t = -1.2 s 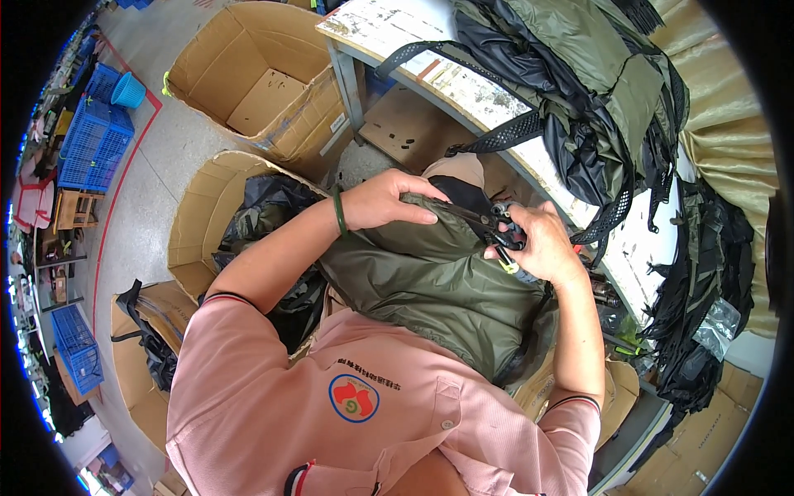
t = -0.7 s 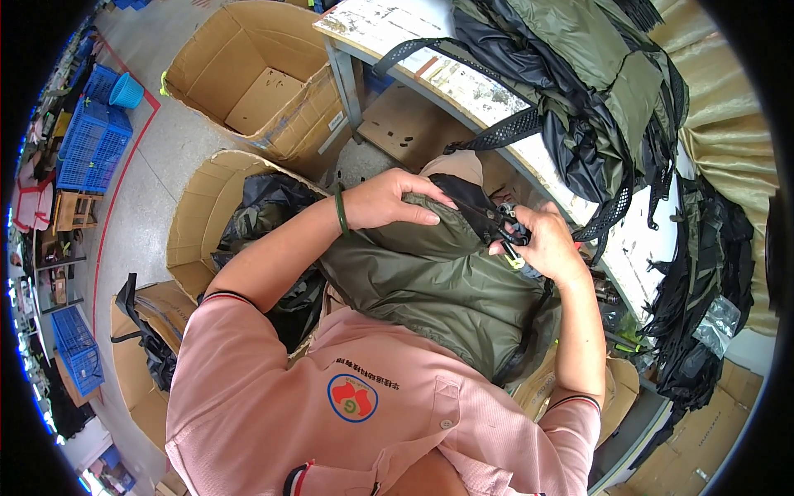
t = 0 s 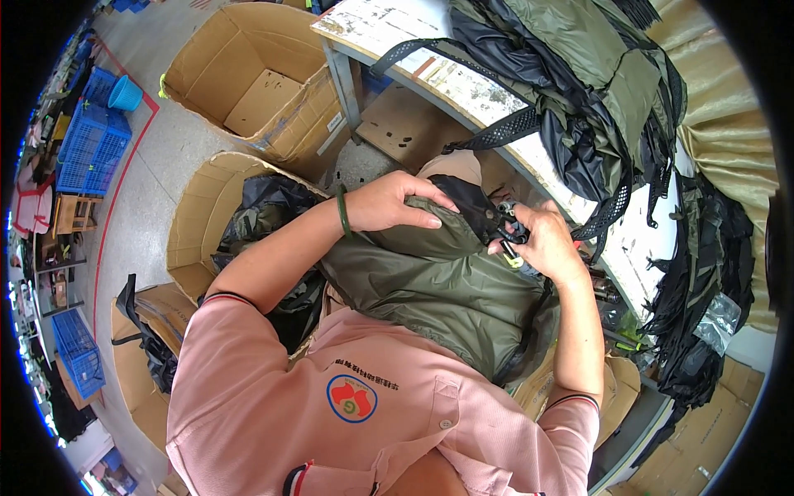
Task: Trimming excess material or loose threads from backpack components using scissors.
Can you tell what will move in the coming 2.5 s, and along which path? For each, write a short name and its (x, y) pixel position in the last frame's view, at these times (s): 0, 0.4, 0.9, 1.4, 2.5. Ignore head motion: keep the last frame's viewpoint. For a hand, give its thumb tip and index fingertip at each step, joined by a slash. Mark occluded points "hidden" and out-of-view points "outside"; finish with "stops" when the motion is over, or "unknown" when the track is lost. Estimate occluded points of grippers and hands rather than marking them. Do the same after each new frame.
olive green backpack piece: (434, 279) (439, 278) (536, 157) (583, 144) (502, 309)
black scissors with yellow-wrapped handles: (505, 232) (491, 204) (747, 151) hidden (561, 369)
left hand: (438, 229)/(454, 211) (446, 217)/(454, 185) (467, 317)/(475, 297) unknown
right hand: (496, 250)/(516, 229) (465, 219)/(480, 206) (725, 74)/(718, 76) unknown

